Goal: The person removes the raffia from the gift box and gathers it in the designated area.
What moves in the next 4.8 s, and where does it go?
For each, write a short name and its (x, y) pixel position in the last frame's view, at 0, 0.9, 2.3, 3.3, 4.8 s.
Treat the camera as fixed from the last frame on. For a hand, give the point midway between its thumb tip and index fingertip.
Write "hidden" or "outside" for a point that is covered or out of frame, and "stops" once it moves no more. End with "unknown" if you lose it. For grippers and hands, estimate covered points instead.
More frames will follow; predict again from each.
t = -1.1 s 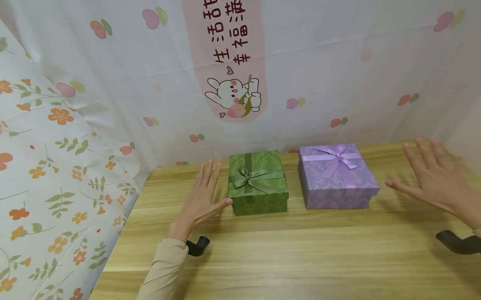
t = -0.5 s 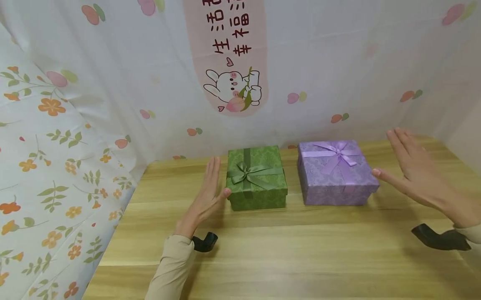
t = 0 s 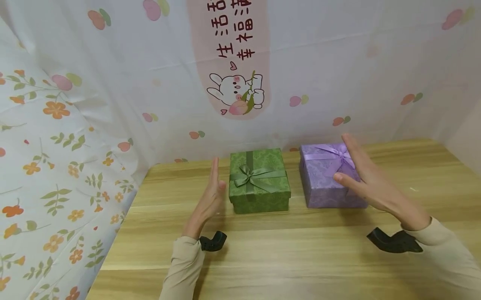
left hand: (220, 168) (227, 165) (242, 182) (242, 181) (238, 175)
right hand: (343, 155) (292, 157) (280, 180) (281, 179) (282, 173)

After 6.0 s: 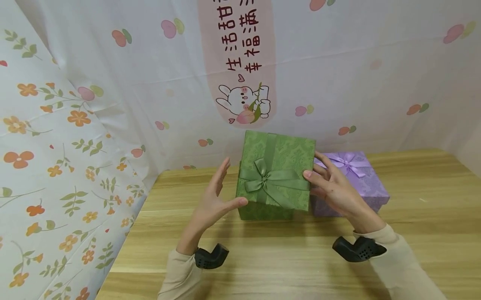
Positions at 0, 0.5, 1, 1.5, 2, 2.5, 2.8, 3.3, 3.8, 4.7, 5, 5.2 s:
green gift box lid: (276, 170) (276, 167) (258, 174) (260, 179) (261, 167) (268, 173) (267, 170) (260, 171) (221, 189) (188, 206) (190, 207) (192, 208)
left hand: (240, 177) (224, 167) (221, 165) (235, 179) (237, 185) (246, 196) (248, 187) (236, 192) (194, 222) (165, 234) (172, 225) (173, 223)
right hand: (311, 160) (312, 159) (297, 180) (298, 177) (320, 157) (309, 173) (308, 173) (300, 177) (258, 192) (216, 208) stops

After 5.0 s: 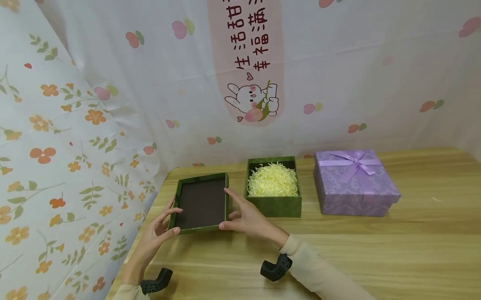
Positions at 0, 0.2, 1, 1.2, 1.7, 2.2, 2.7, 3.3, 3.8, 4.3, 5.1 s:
green gift box lid: (200, 203) (202, 204) (208, 210) (208, 210) (208, 211) (203, 212) stops
bunch of yellow raffia: (272, 181) (272, 181) (272, 181) (272, 181) (272, 181) (272, 181) (272, 181) (258, 180) (260, 183) stops
left hand: (182, 220) (184, 218) (190, 216) (190, 216) (191, 216) (191, 199) (247, 181) (262, 174) stops
right hand: (224, 206) (225, 208) (228, 213) (227, 214) (228, 215) (250, 186) (267, 171) (258, 178) (260, 184) (264, 187) (266, 186)

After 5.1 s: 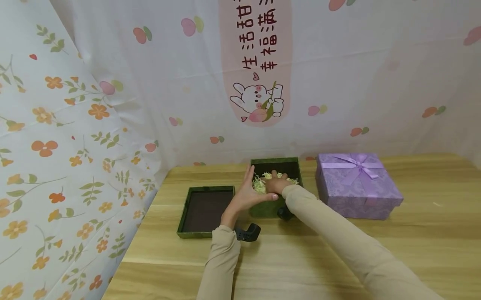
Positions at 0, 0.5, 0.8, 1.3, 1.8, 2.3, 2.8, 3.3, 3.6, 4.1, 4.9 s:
bunch of yellow raffia: (267, 183) (261, 187) (262, 186) (266, 180) (275, 167) (283, 165) (296, 186) (299, 225) (298, 240) (296, 249) (289, 252)
right hand: (267, 187) (267, 190) (270, 190) (270, 176) (277, 160) (284, 155) (294, 169) (292, 209) (294, 228) (285, 244) (271, 255)

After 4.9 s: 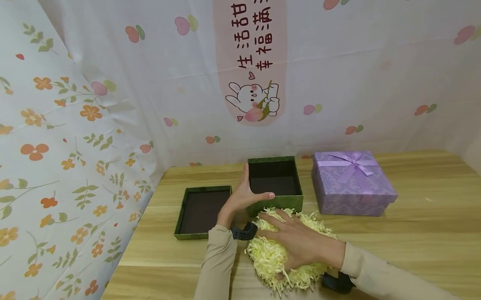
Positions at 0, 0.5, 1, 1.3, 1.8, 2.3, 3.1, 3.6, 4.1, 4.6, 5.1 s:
bunch of yellow raffia: (287, 252) (307, 250) stops
purple gift box lid: (354, 174) (354, 174) (354, 174) (354, 174) (354, 174) (354, 174) (359, 174) (357, 175) (355, 172) (357, 168) (360, 162)
right hand: (269, 254) (279, 240) (327, 204) (375, 179) (408, 169) (405, 172) (384, 182) (384, 184) (382, 180) (384, 177) (396, 167)

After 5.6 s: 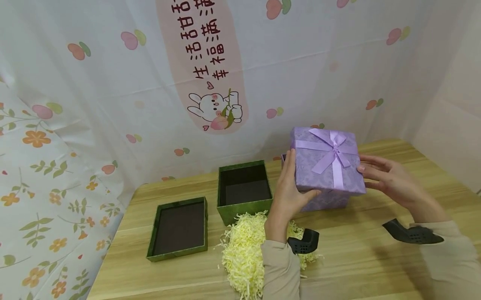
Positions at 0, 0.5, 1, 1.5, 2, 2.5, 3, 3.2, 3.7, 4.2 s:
purple gift box lid: (328, 160) (330, 161) (336, 148) (332, 146) (318, 164) (312, 173) (321, 168) (321, 160) (318, 156) (327, 158)
left hand: (309, 170) (310, 171) (292, 162) (281, 159) (270, 158) (282, 167) (289, 176) (292, 176) (300, 177) (307, 168)
right hand: (363, 165) (366, 167) (371, 155) (372, 156) (367, 166) (357, 172) (363, 165) (368, 156) (360, 162) (369, 162)

